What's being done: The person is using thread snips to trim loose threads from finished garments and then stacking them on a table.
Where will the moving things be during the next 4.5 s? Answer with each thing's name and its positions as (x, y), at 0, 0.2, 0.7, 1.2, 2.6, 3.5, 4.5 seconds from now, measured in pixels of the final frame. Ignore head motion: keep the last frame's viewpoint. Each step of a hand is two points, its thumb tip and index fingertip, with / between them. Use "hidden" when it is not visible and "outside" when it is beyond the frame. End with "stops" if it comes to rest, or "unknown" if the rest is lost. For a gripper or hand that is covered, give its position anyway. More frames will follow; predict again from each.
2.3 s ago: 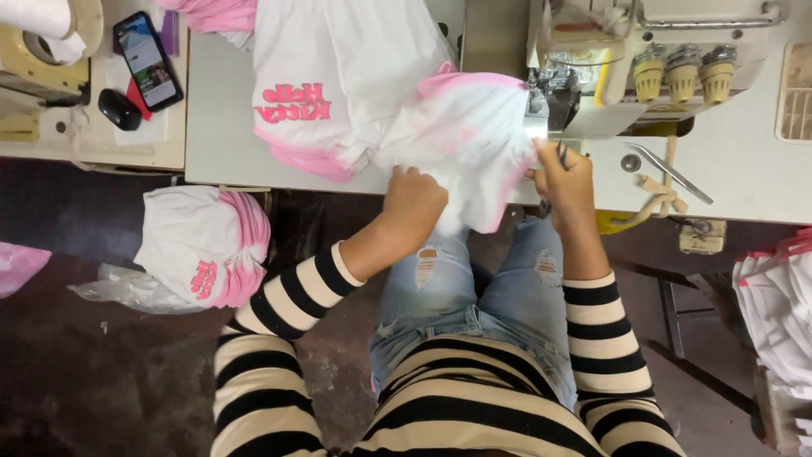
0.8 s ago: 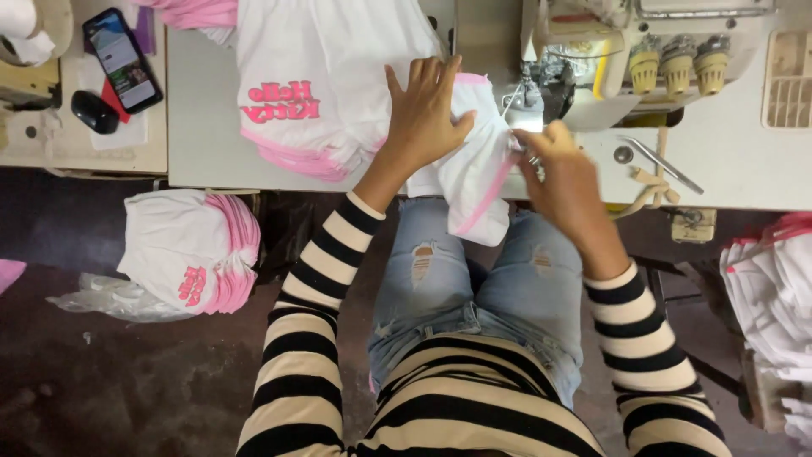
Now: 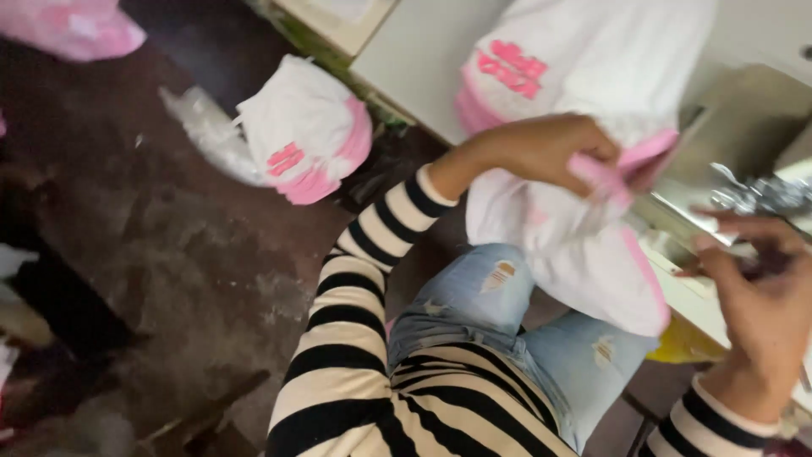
dark metal thread snips: (761, 267) (611, 240) (705, 225) hidden (627, 349) (631, 333) (608, 320)
white shorts with pink trim: (577, 241) (515, 198) (541, 228) (593, 68) (270, 99) (305, 110) (305, 110)
stack of white and pink Hello Kitty shorts: (584, 63) (584, 63) (584, 63) (586, 84) (275, 115) (314, 118) (314, 118)
stack of white shorts with pink edges: outside outside outside outside outside outside (613, 279)
left hand: (596, 195)/(579, 178) (587, 227)/(573, 224) (509, 120)/(519, 113) (468, 118)/(482, 102) (245, 141)/(247, 149) outside (561, 238)/(570, 239)
right hand: (699, 236)/(716, 240) (558, 248)/(561, 205) (654, 222)/(670, 228) (604, 167)/(612, 133) (600, 348)/(599, 336) (624, 325)/(628, 319) (603, 306)/(597, 305)

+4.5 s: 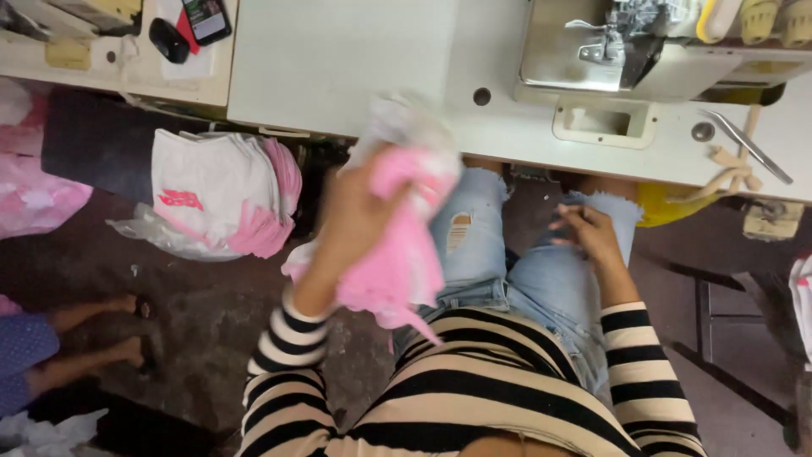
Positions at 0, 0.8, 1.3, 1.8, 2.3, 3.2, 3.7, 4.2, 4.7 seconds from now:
dark metal thread snips: (574, 218) (570, 239) (531, 249) (544, 199) (509, 237) (523, 209) (516, 209) (535, 212) (639, 191)
stack of white shorts with pink edges: (387, 222) (481, 230) (481, 249) stops
left hand: (419, 186)/(426, 182) (421, 227)/(409, 197) (451, 250)/(457, 238) (449, 181)/(451, 178) (453, 228)/(458, 224) (470, 192)/(466, 187) (455, 196)/(454, 190) (461, 188)/(453, 183) (485, 160)/(482, 160)
right hand: (561, 207)/(559, 209) (552, 243)/(566, 227) (512, 277)/(510, 269) (529, 212)/(530, 204) (498, 259)/(494, 254) (506, 210)/(506, 205) (507, 211)/(499, 204) (510, 211)/(508, 202) (568, 193)/(582, 193)

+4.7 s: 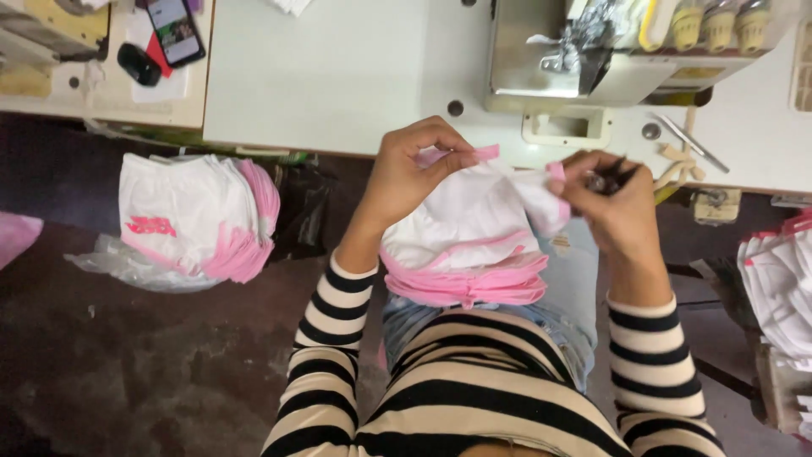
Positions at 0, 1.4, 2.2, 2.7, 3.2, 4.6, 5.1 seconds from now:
dark metal thread snips: (610, 178) (625, 125) (615, 119) (608, 114) (593, 106) (597, 121) (540, 76)
white shorts with pink trim: (480, 197) (519, 112) (512, 111) (493, 62) (518, 32) (509, 88) (511, 55)
left hand: (474, 157)/(472, 157) (542, 13)/(545, 1) (577, 74)/(585, 71) (412, 6)/outside (499, 94)/(526, 77) (549, 78)/(556, 43) (539, 29)/outside
right hand: (548, 185)/(561, 183) (588, 108)/(594, 109) (582, 100)/(578, 107) (572, 104)/(572, 109) (561, 88)/(561, 110) (570, 106)/(576, 117) (537, 70)/(535, 65)

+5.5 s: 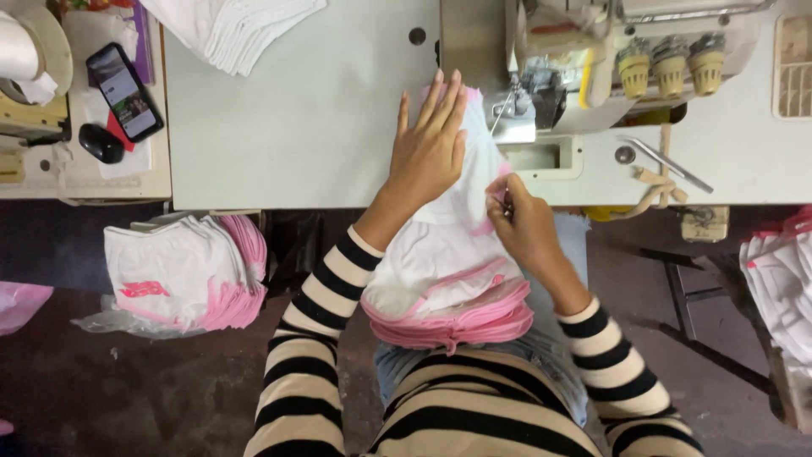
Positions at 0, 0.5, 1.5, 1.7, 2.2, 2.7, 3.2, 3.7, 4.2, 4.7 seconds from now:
dark metal thread snips: (506, 203) (521, 137) (464, 234) (503, 265) (520, 242) (489, 223) (483, 229) (455, 239) (494, 236) (567, 246)
white shorts with pink trim: (467, 165) (459, 176) (309, 172) stops
white shorts with pink trim: hidden hidden (415, 256) (428, 255) (441, 248) (440, 253) (436, 250) (427, 251) (432, 254) (453, 254)
left hand: (461, 133)/(465, 87) (457, 143)/(453, 134) (358, 264)/(362, 262) (410, 325)/(410, 313) (396, 218)/(403, 222) (421, 223)/(416, 221) (422, 231)/(422, 231) (413, 245)/(406, 246) (411, 239)/(407, 236) (443, 236)/(440, 231)
right hand: (494, 205)/(495, 197) (496, 134)/(491, 127) (444, 250)/(437, 242) (490, 286)/(484, 266) (511, 246)/(507, 233) (470, 226)/(475, 218) (463, 228)/(463, 219) (450, 242)/(446, 234) (470, 249)/(466, 237) (520, 233)/(526, 236)

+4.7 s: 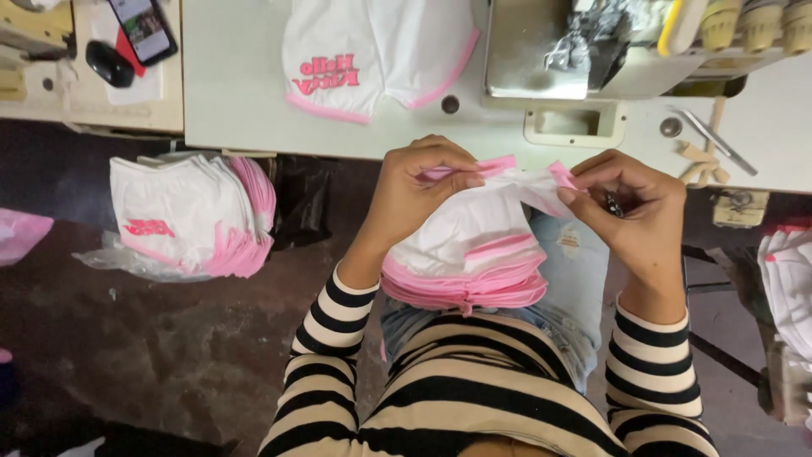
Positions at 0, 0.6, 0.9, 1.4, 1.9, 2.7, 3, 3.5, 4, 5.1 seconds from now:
dark metal thread snips: (613, 203) (623, 145) (642, 139) (630, 134) (626, 126) (619, 122) (602, 137) (597, 116) (610, 140) (548, 107)
white shorts with pink trim: (488, 203) (522, 146) (515, 129) (521, 111) (526, 112) (507, 76) (533, 23) outside outside (513, 54)
left hand: (483, 181)/(481, 175) (560, 72)/(554, 58) (580, 104)/(580, 63) (554, 64)/(560, 22) (517, 13)/(533, 19) (411, 50)/outside (526, 114)/(560, 96) (484, 68)/(516, 42) (470, 5)/outside (547, 20)/(552, 8)
right hand: (563, 187)/(570, 190) (585, 131)/(598, 116) (605, 123)/(610, 125) (599, 112)/(607, 112) (594, 109)/(602, 104) (604, 94)/(599, 109) (576, 117)/(569, 119) (571, 90)/(568, 118) (606, 98)/(579, 124) (535, 89)/(533, 93)

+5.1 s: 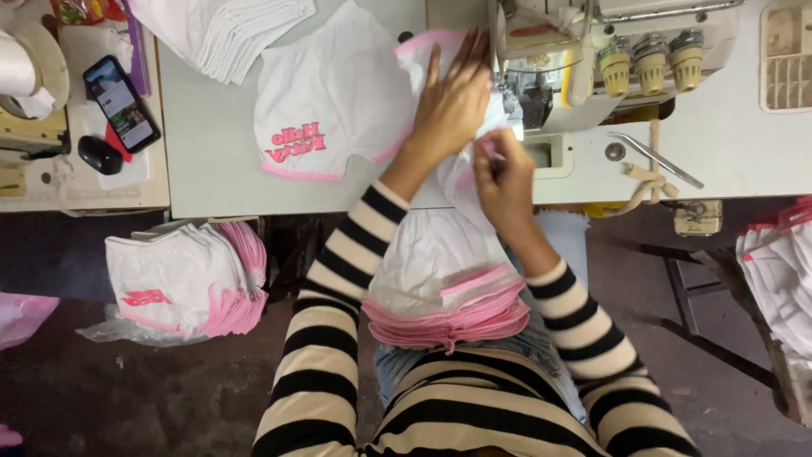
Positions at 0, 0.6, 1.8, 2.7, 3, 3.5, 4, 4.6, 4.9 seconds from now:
dark metal thread snips: (495, 161) (506, 173) (385, 154) (510, 247) (483, 229) (476, 232) (477, 239) (556, 237) (596, 173)
white shorts with pink trim: (454, 121) (452, 176) (280, 155) (316, 192) stops
white shorts with pink trim: hidden hidden (395, 271) (428, 261) (434, 257) (431, 263) (432, 260) (429, 254) (485, 210)
left hand: (485, 84)/(489, 72) (454, 142)/(437, 97) (274, 186)/(285, 169) (403, 290)/(403, 287) (412, 230)/(412, 226) (419, 239)/(410, 233) (419, 234)/(418, 232) (434, 212)/(431, 203) (520, 130)/(506, 114)
right hand: (481, 147)/(479, 150) (500, 182)/(490, 154) (381, 151)/(359, 146) (493, 271)/(487, 258) (471, 235)/(467, 220) (461, 233)/(458, 224) (457, 240)/(453, 232) (503, 226)/(517, 221) (551, 167)/(564, 148)

